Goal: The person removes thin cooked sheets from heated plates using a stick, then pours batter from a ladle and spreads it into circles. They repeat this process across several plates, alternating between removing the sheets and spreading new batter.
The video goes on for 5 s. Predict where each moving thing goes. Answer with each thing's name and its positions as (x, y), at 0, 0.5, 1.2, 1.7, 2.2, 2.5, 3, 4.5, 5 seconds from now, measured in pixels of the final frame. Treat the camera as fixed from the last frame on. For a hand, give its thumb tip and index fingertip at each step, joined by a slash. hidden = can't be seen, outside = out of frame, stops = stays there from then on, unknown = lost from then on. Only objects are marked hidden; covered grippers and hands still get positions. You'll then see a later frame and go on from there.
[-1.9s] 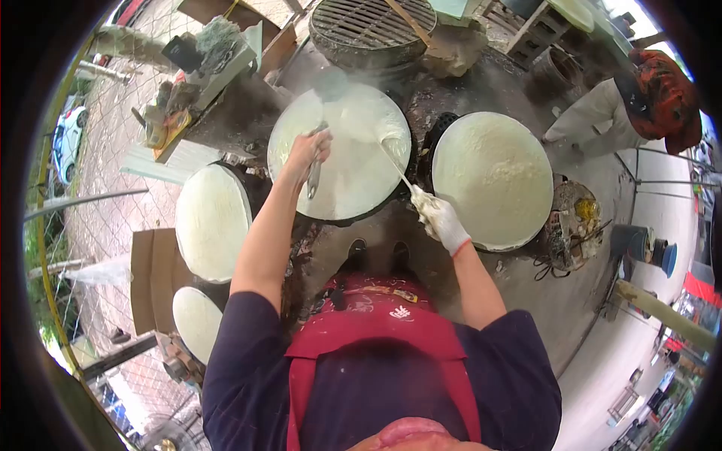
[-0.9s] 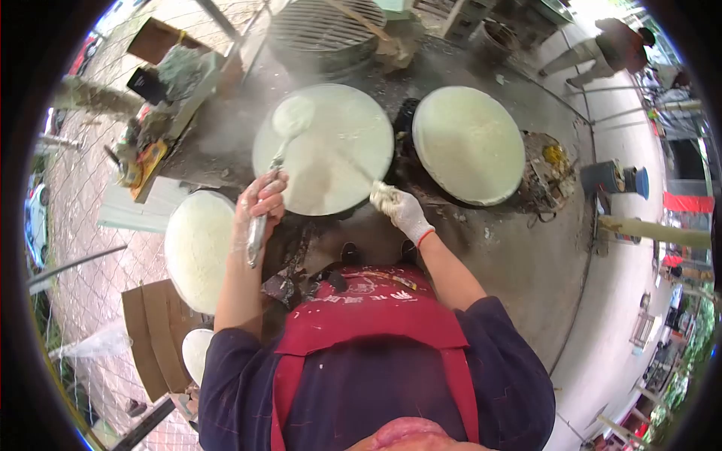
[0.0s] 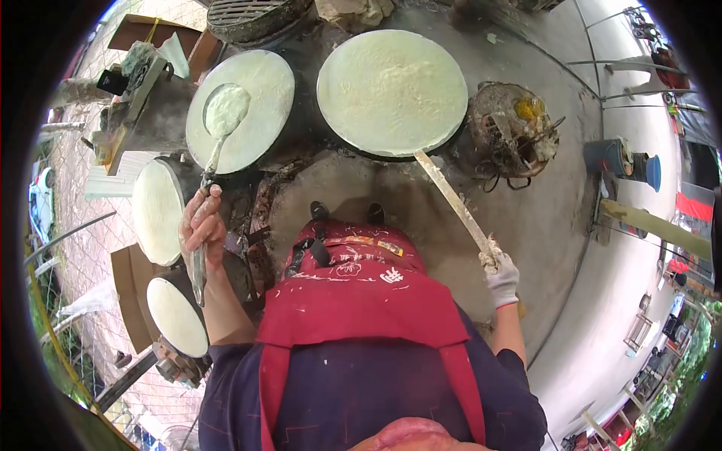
metal ladle: (209, 177) (194, 187) (160, 215) (156, 213) (155, 207) (144, 215) (139, 234) (431, 405) (451, 393)
long flat wooden stick: (463, 214) (454, 202) (281, 84) (341, 15) outside outside outside (382, 395) (431, 374)
thin round cooked sheet: (391, 92) (391, 92) (393, 88) (417, 85) (489, 23) outside outside hidden hidden
left hand: (194, 195)/(210, 189) (185, 201)/(201, 194) (157, 235)/(167, 228) (154, 234)/(161, 226) (153, 226)/(161, 219) (146, 230)/(152, 225) (143, 256)/(145, 241) (439, 403)/(442, 400) (453, 391)/(456, 385)
right hand: (487, 261)/(492, 246) (483, 238)/(484, 225) (292, 123)/(318, 81) (366, 55)/(372, 38) outside outside outside (401, 388)/(387, 387) (437, 365)/(426, 362)

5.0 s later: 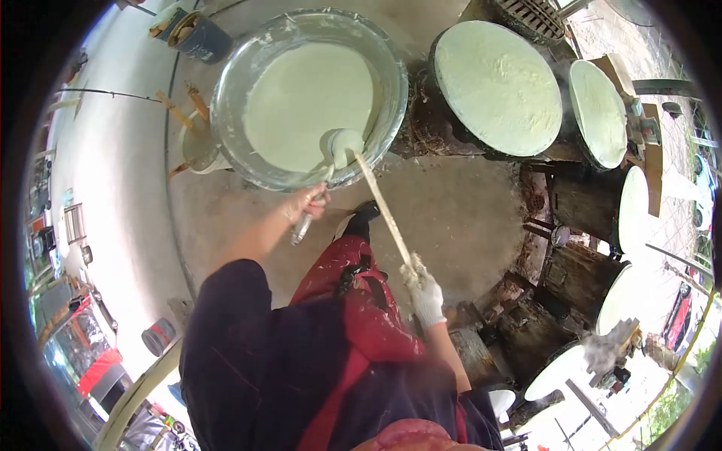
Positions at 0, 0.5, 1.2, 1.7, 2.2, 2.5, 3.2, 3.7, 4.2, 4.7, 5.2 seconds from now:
metal ladle: (326, 178) (249, 264) (551, 302) outside (474, 429) (512, 432) (532, 418) (529, 415) (528, 412) (525, 401) (509, 401)
long flat wooden stick: (390, 225) (373, 267) (497, 352) (415, 435) (439, 437) (460, 436) (477, 432) (458, 437) (466, 429) stops
left hand: (324, 184)/(326, 200) (225, 263)/(246, 276) (541, 300)/(522, 313) outside (469, 430)/(472, 425) (507, 429)/(508, 427) (527, 417)/(525, 416) (522, 415)/(521, 415) (521, 413)/(519, 413) (520, 401)/(521, 397) (509, 399)/(513, 396)
right hand: (407, 275)/(415, 260) (403, 340)/(413, 318) (451, 379)/(463, 373) (395, 430)/(397, 431) (433, 433)/(427, 431) (452, 433)/(449, 433) (465, 432)/(465, 430) (446, 439)/(448, 438) (450, 436)/(452, 431) (453, 436)/(456, 431) (447, 436)/(450, 431)

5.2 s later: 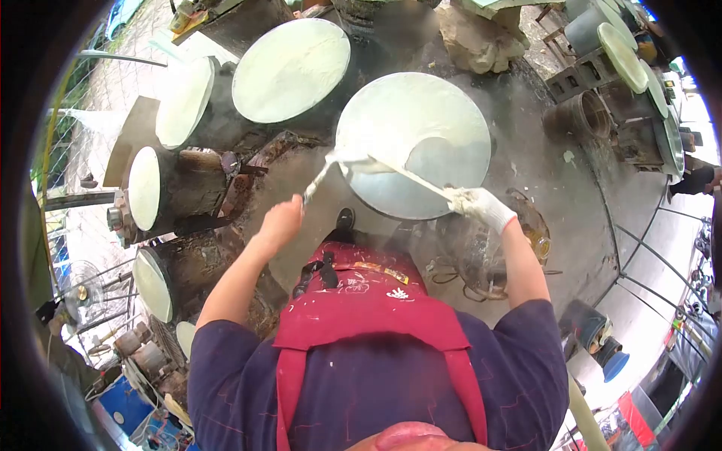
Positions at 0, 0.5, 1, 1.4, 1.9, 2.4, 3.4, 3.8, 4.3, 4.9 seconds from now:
metal ladle: (312, 186) (248, 171) (207, 217) (233, 232) (272, 241) (282, 235) (399, 156) (410, 169) (371, 174) (179, 250)
long flat wooden stick: (420, 182) (337, 183) (364, 217) (407, 237) (412, 227) (456, 210) (472, 210) (427, 230) (464, 227) (303, 221)
left hand: (302, 210)/(295, 207) (250, 204)/(250, 205) (217, 235)/(217, 240) (244, 247)/(246, 254) (284, 261)/(285, 269) (294, 257)/(294, 265) (401, 168)/(398, 174) (409, 182)/(410, 186) (357, 180)/(364, 183) (180, 259)/(189, 263)
right hand: (454, 206)/(448, 196) (330, 197)/(329, 198) (356, 223)/(353, 225) (401, 237)/(398, 242) (431, 256)/(431, 257) (467, 238)/(471, 225) (474, 246)/(470, 234) (426, 251)/(426, 240) (457, 253)/(453, 245) (335, 264)/(338, 244)

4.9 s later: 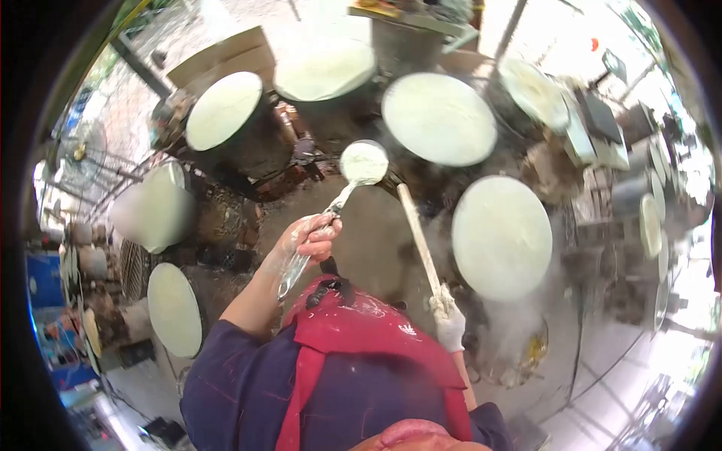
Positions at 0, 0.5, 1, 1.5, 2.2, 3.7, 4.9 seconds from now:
metal ladle: (336, 205) (184, 181) (167, 166) (145, 218) (147, 327) (158, 382) (225, 401)
long flat wooden stick: (424, 254) (347, 106) (358, 48) (212, 44) (102, 155) (78, 212) (148, 324)
thin round cooked sheet: (325, 68) (325, 68) (321, 68) (260, 55) (131, 215) (121, 220) (133, 265)
thin round cooked sheet: (160, 207) (160, 207) (160, 207) (160, 207) (160, 207) (128, 223) hidden
left hand: (326, 214)/(340, 227) (179, 188)/(186, 189) (161, 181)/(168, 167) (145, 231)/(147, 218) (149, 335)/(149, 325) (161, 386)/(160, 379) (229, 404)/(234, 404)
right hand: (437, 303)/(445, 288) (339, 115)/(339, 120) (348, 59)/(361, 52) (229, 50)/(232, 39) (111, 172)/(113, 171) (82, 218)/(82, 217) (152, 314)/(146, 308)

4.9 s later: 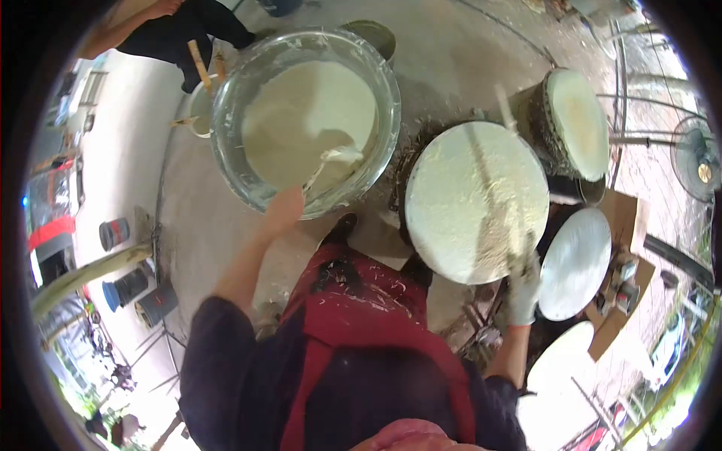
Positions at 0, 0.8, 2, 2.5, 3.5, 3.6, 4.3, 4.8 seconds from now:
metal ladle: (311, 180) (301, 235) (519, 327) (605, 310) (592, 249) (586, 258) (573, 288) (554, 293)
long flat wooden stick: (517, 192) (338, 277) (517, 346) (588, 330) (599, 310) (591, 288) (594, 284) (587, 286)
left hand: (303, 194)/(301, 197) (295, 237)/(301, 249) (514, 319)/(509, 337) (604, 313)/(596, 316) (578, 271)/(572, 269) (574, 276)/(567, 278) (567, 302)/(561, 307) (549, 306)/(544, 311)
right hand: (514, 256)/(531, 237) (348, 328)/(351, 317) (480, 376)/(493, 371) (570, 347)/(573, 342) (584, 325)/(582, 320) (576, 310)/(575, 303) (586, 309)/(586, 299) (586, 309)/(587, 301)

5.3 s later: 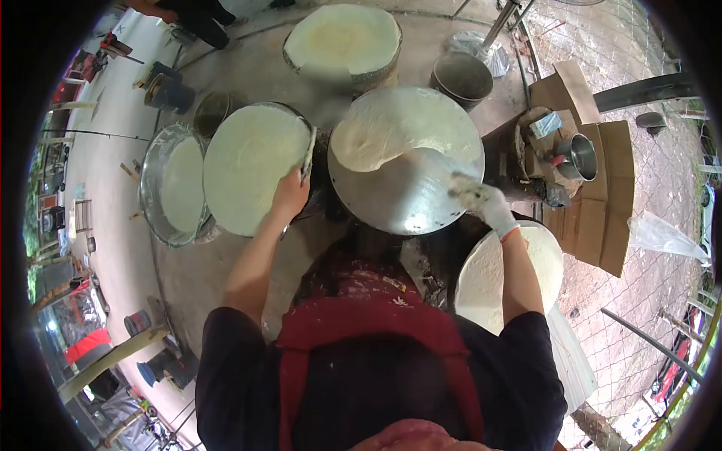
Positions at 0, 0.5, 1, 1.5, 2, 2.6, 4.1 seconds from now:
metal ladle: (305, 171) (328, 218) (234, 190) (229, 214) (272, 247) (290, 248) (355, 189)
long flat wooden stick: (440, 173) (417, 215) (341, 194) (378, 209) (440, 210) (469, 170) (414, 216)
left hand: (307, 176)/(300, 176) (308, 244)/(303, 241) (235, 209)/(235, 215) (235, 232)/(234, 241) (282, 263)/(280, 273) (300, 265)/(296, 276) (362, 197)/(358, 204)
right hand: (463, 196)/(458, 183) (445, 253)/(442, 236) (331, 200)/(334, 201) (368, 242)/(373, 247) (437, 244)/(440, 252) (469, 178)/(484, 178) (405, 258)/(408, 250)

